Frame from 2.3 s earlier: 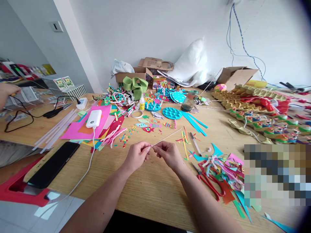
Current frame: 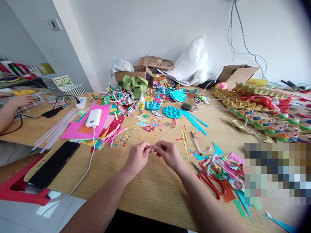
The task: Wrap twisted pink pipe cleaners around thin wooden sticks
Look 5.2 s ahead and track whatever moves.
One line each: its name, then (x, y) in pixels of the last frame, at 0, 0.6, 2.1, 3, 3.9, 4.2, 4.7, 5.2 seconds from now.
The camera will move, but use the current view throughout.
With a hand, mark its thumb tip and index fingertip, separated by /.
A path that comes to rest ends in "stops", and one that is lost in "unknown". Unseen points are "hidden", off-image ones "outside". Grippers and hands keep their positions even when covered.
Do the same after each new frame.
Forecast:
thin wooden stick: (162, 138) (162, 138) (160, 137) (161, 137) (156, 134) (157, 136) stops

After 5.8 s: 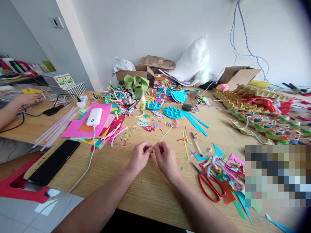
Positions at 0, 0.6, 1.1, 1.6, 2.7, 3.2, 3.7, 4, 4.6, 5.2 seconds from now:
right hand: (155, 146)/(155, 151) (152, 145)/(154, 148) (155, 143)/(155, 147) (153, 144)/(155, 147) (154, 144)/(153, 148) (154, 145)/(155, 150) (154, 143)/(155, 152) (159, 140)/(155, 150) (155, 143)/(155, 151) (154, 144)/(156, 151)

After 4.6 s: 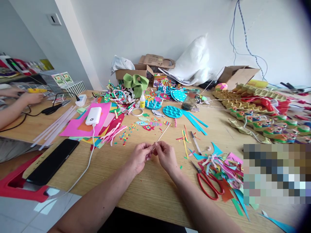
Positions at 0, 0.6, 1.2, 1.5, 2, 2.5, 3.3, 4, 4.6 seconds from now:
thin wooden stick: (158, 140) (159, 139) (159, 139) (160, 140) (161, 144) (161, 146) (150, 135) (144, 132) (159, 142)
pink pipe cleaner: (153, 149) (153, 148) (154, 148) (153, 149) (153, 155) (154, 157) (146, 147) (147, 144) (152, 155)
short twisted pink pipe cleaner: (175, 122) (175, 122) (175, 122) (175, 122) (175, 122) (175, 122) (175, 121) (164, 133) (167, 136)
left hand: (157, 147)/(154, 149) (156, 148)/(152, 150) (157, 147)/(154, 149) (157, 148)/(153, 150) (159, 150)/(159, 154) (160, 154)/(159, 157) (149, 142)/(152, 142) (148, 139)/(148, 138) (158, 151)/(158, 151)
right hand: (155, 141)/(155, 150) (154, 142)/(155, 150) (156, 141)/(155, 149) (154, 142)/(157, 151) (158, 140)/(157, 147) (160, 138)/(156, 147) (177, 125)/(178, 125) (158, 140)/(160, 150) (164, 138)/(160, 142)

